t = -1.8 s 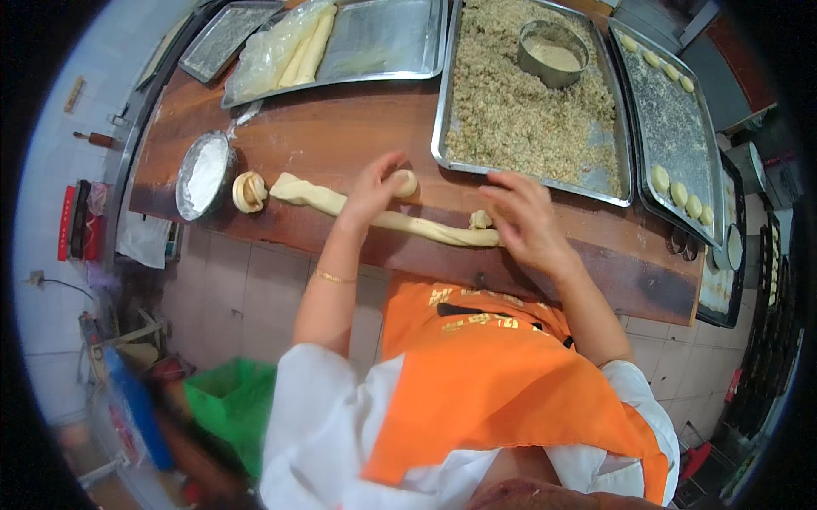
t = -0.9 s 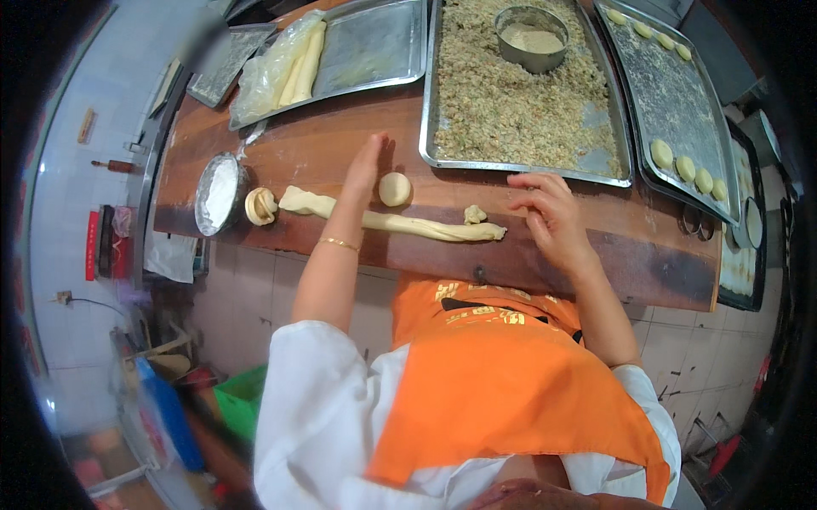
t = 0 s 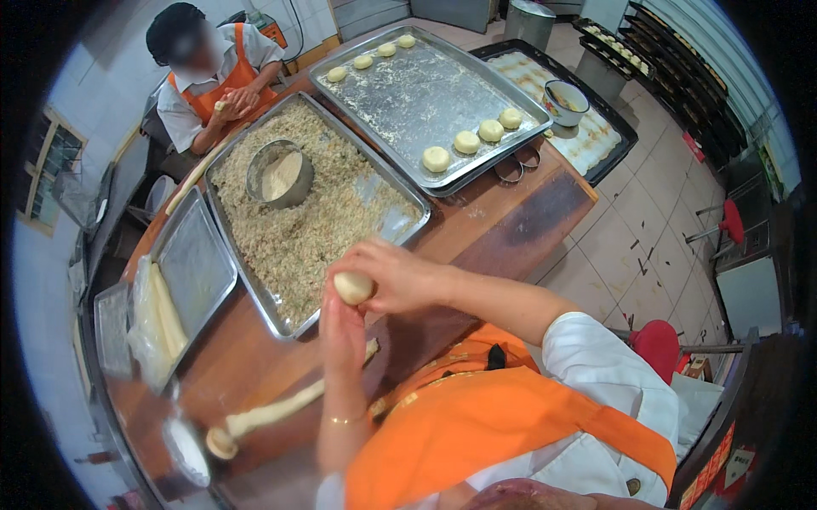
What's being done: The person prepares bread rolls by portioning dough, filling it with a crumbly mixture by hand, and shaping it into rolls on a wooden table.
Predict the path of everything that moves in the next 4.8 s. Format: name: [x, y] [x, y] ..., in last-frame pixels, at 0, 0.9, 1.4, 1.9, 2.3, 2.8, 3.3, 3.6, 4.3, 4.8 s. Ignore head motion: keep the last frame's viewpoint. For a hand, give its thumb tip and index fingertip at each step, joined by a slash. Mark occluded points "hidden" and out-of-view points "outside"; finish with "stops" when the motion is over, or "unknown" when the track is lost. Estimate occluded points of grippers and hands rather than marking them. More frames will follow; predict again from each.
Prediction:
round dough ball: [352, 287] [402, 143] stops
portion of pale dough: hidden hidden hidden hidden hidden [370, 335] [380, 334] [390, 337] [400, 337] [403, 337]
left hand: [326, 291]/[338, 265] [311, 350]/[314, 338] [357, 376]/[342, 364] [349, 374]/[338, 361] [346, 367]/[344, 359] [349, 368]/[336, 357] [357, 340]/[346, 328] [379, 356]/[382, 339] [421, 296]/[418, 267] [410, 305]/[394, 275]
right hand: [364, 303]/[338, 271] [405, 113]/[403, 106] [370, 347]/[358, 337] [350, 372]/[340, 360] [353, 366]/[353, 353] [378, 344]/[371, 340] [393, 334]/[388, 321] [404, 315]/[402, 306] [406, 275]/[401, 268] [393, 289]/[385, 280]

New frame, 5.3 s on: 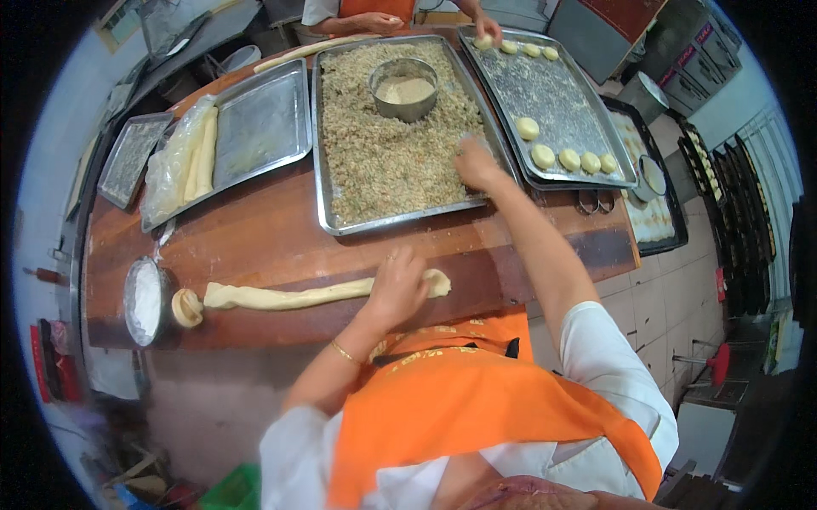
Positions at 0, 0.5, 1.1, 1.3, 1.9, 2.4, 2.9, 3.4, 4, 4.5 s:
portion of pale dough: [433, 283] [407, 260] [388, 257] [394, 260] [391, 267] [386, 255] [392, 188] [385, 175] [385, 167] [388, 181]
left hand: [422, 277]/[421, 269] [396, 259]/[413, 239] [372, 251]/[391, 230] [376, 253]/[395, 232] [374, 260]/[393, 241] [382, 246]/[390, 230] [377, 179]/[389, 171] [379, 171]/[385, 165] [353, 158]/[380, 149] [364, 165]/[380, 161]
right hand: [454, 159]/[459, 147] [404, 185]/[401, 167] [423, 123]/[415, 140] [428, 126]/[423, 145] [429, 125]/[424, 148] [451, 120]/[432, 133] [402, 153]/[399, 138] [394, 184]/[391, 169] [393, 172]/[393, 159] [387, 182]/[384, 148]

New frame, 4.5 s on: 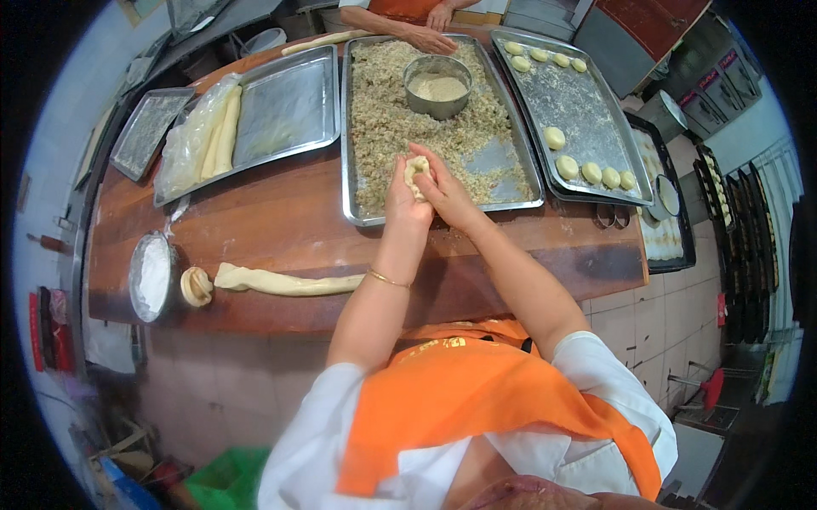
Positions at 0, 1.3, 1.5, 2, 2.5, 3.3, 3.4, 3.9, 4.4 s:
portion of pale dough: [417, 176] [418, 180] [421, 194] [429, 199] [444, 199] [459, 208] [458, 214] stops
left hand: [394, 157]/[410, 155] [400, 164]/[412, 161] [406, 170]/[419, 173] [401, 178]/[427, 169] [420, 189]/[442, 184] [432, 190]/[454, 190] [437, 189]/[455, 191] [436, 190]/[462, 202] [439, 192]/[460, 198]
right hand: [418, 176]/[417, 143] [420, 183]/[409, 144] [415, 204]/[402, 159] [408, 223]/[407, 164] [420, 196]/[416, 163] [453, 189]/[423, 188] [450, 197]/[418, 196] [460, 190]/[419, 187] [462, 186]/[416, 178]

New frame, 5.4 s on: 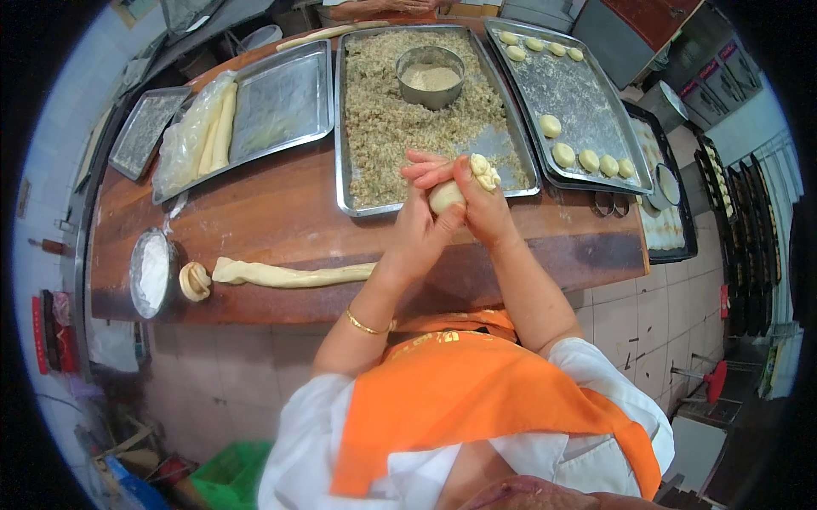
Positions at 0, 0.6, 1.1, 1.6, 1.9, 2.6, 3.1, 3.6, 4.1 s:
portion of pale dough: [446, 198] [455, 203] [451, 199] [441, 199] [424, 199] [410, 199] [410, 205] [411, 215] [336, 222]
small dough scrap: hidden hidden hidden hidden [453, 187] [439, 190] [432, 203] [410, 232] [394, 252]
left hand: [455, 201]/[450, 172] [444, 193]/[454, 192] [449, 198]/[444, 184] [446, 198]/[436, 178] [413, 185]/[424, 183] [390, 184]/[416, 179] [388, 189]/[413, 191] [406, 198]/[422, 190] [345, 227]/[338, 204]
right hand: [467, 160]/[412, 176] [475, 158]/[417, 184] [470, 155]/[418, 182] [455, 158]/[420, 183] [433, 177]/[436, 182] [428, 192]/[432, 185] [426, 204]/[427, 192] [426, 208]/[411, 198] [414, 250]/[396, 237]

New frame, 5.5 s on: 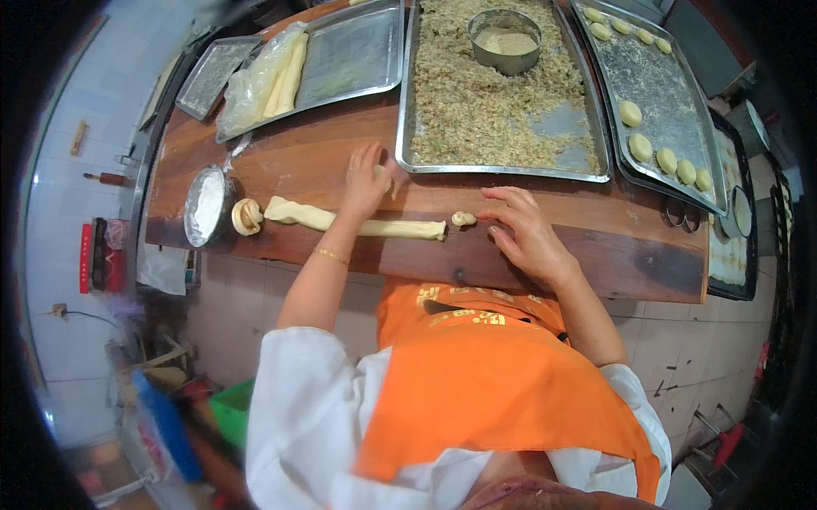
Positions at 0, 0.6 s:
portion of pale dough: [383, 178] [424, 191]
left hand: [387, 165]/[375, 146] [390, 165]/[423, 158]
right hand: [496, 231]/[484, 216] [450, 217]/[438, 171]

